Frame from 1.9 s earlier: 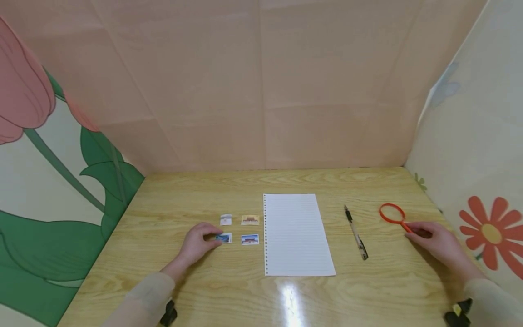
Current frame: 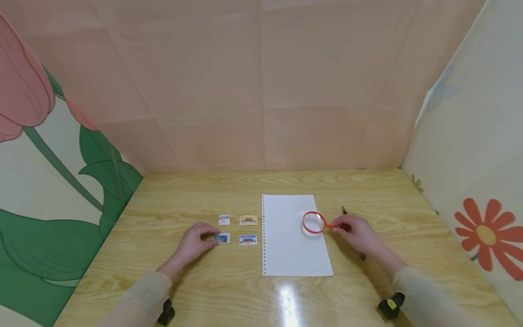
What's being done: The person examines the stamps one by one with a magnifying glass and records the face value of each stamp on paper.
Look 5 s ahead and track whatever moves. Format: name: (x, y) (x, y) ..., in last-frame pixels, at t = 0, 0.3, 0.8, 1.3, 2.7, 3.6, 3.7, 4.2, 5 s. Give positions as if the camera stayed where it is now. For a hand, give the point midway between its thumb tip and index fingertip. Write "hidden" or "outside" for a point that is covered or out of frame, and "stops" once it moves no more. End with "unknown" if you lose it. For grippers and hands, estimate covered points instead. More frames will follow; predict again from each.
red magnifying glass: (320, 224) (290, 226) (258, 230) (240, 233) (228, 238) (246, 233) (254, 231) (304, 220) (372, 216)
right hand: (343, 229) (313, 230) (280, 231) (263, 234) (250, 237) (268, 234) (277, 232) (326, 225) (393, 225)

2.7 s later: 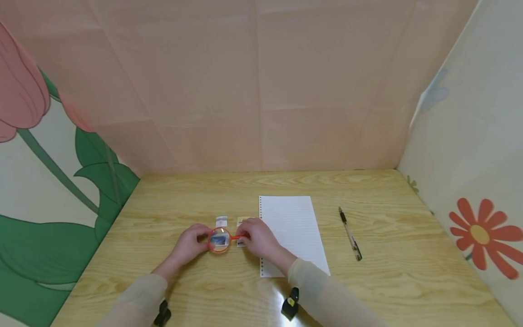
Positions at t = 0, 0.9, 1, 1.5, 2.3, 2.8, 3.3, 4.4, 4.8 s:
red magnifying glass: (226, 239) (243, 234) (251, 232) (301, 221) (368, 217) (387, 220) stops
right hand: (248, 238) (265, 235) (274, 233) (323, 226) (389, 225) (409, 229) (414, 230) (373, 220) (356, 218)

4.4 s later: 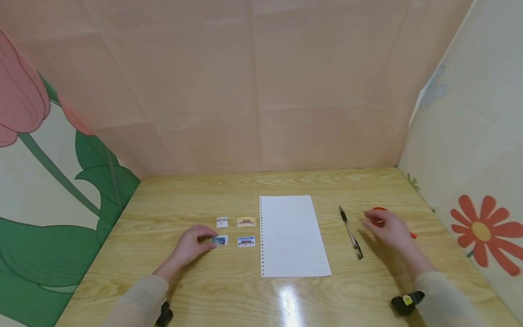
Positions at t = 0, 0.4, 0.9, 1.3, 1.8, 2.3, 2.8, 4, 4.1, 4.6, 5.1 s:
black and clear pen: (351, 233) (351, 233) (350, 233) (352, 233) (353, 232) (350, 230) (341, 231) (319, 211) (318, 211) (302, 205) (292, 202)
left hand: (226, 240) (226, 240) (226, 240) (227, 240) (226, 240) (226, 240) (229, 237) (288, 256) (287, 256) (284, 258) unknown
right hand: (374, 218) (357, 217) (354, 218) (353, 220) (354, 218) (351, 215) (342, 213) (314, 208) (311, 207) (296, 205) (285, 206)

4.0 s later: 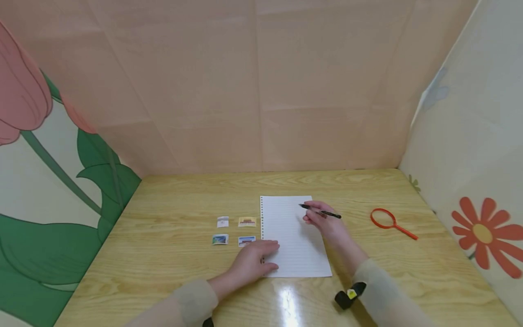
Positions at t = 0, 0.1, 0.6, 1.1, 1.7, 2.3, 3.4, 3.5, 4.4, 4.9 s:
black and clear pen: (320, 212) (320, 212) (304, 205) (293, 202) stops
right hand: (315, 208) (312, 207) (297, 205) (286, 206) (284, 209) (282, 210) (285, 214) stops

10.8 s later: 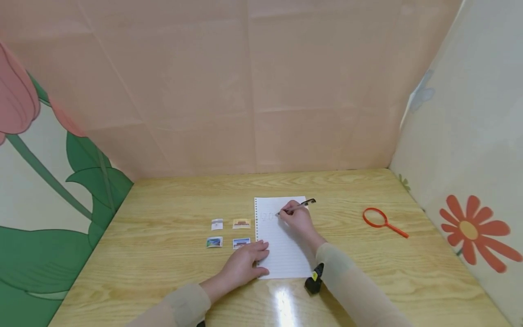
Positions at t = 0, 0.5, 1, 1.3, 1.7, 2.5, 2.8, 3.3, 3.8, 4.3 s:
black and clear pen: (296, 207) (299, 208) (298, 208) (298, 210) (303, 210) (314, 209) (321, 211) (329, 226) (337, 226) (347, 223)
right hand: (292, 213) (293, 214) (293, 214) (294, 216) (298, 216) (305, 211) (311, 211) (325, 211) (337, 205) (345, 207)

